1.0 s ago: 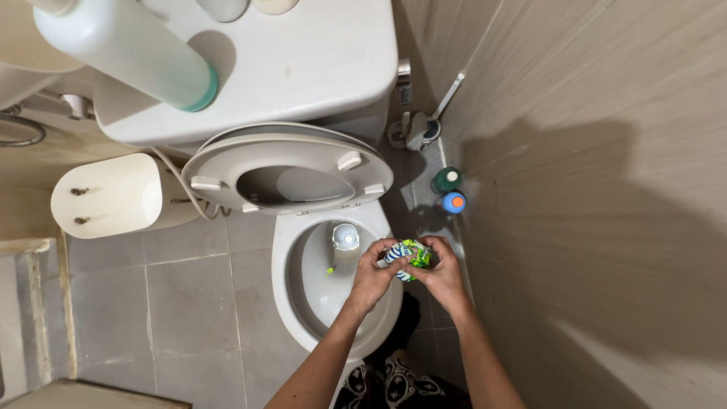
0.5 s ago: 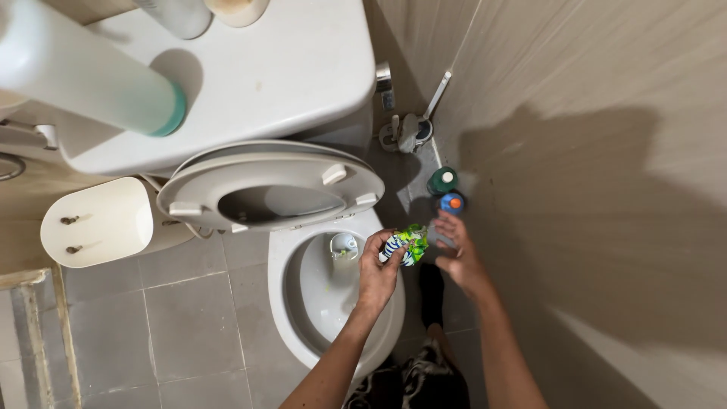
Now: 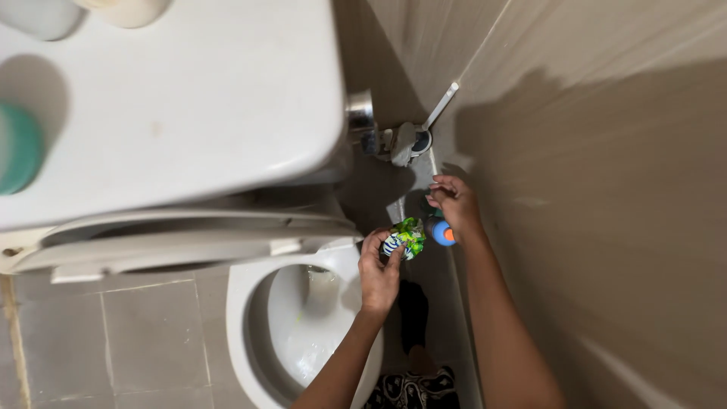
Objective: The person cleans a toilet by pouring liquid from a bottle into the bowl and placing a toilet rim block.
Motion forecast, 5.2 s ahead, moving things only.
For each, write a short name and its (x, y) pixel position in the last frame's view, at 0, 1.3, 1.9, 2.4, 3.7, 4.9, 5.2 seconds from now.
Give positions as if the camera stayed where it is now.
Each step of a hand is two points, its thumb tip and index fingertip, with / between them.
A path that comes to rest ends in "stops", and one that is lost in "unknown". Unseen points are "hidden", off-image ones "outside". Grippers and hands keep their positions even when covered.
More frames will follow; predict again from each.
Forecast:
green and striped crumpled wrapper: (403, 240) (402, 169) (405, 167) (403, 170) (412, 206) (415, 180) (415, 180)
white plastic brush holder cover: (403, 144) (414, 143) (425, 170) (419, 171) (424, 156) stops
white-handled toilet brush: (436, 114) (436, 114) (436, 114) (436, 114) (436, 114) (439, 89) (437, 89)
left hand: (401, 245)/(394, 236) (395, 199)/(383, 190) (396, 194)/(387, 188) (395, 195)/(384, 188) (408, 215)/(392, 200) (409, 148)/(394, 125) (403, 127)/(377, 105)
right hand: (436, 191)/(434, 179) (391, 180)/(413, 157) (398, 189)/(405, 179) (402, 189)/(407, 171) (422, 209)/(418, 206) (431, 80)/(450, 79) (431, 80)/(453, 82)

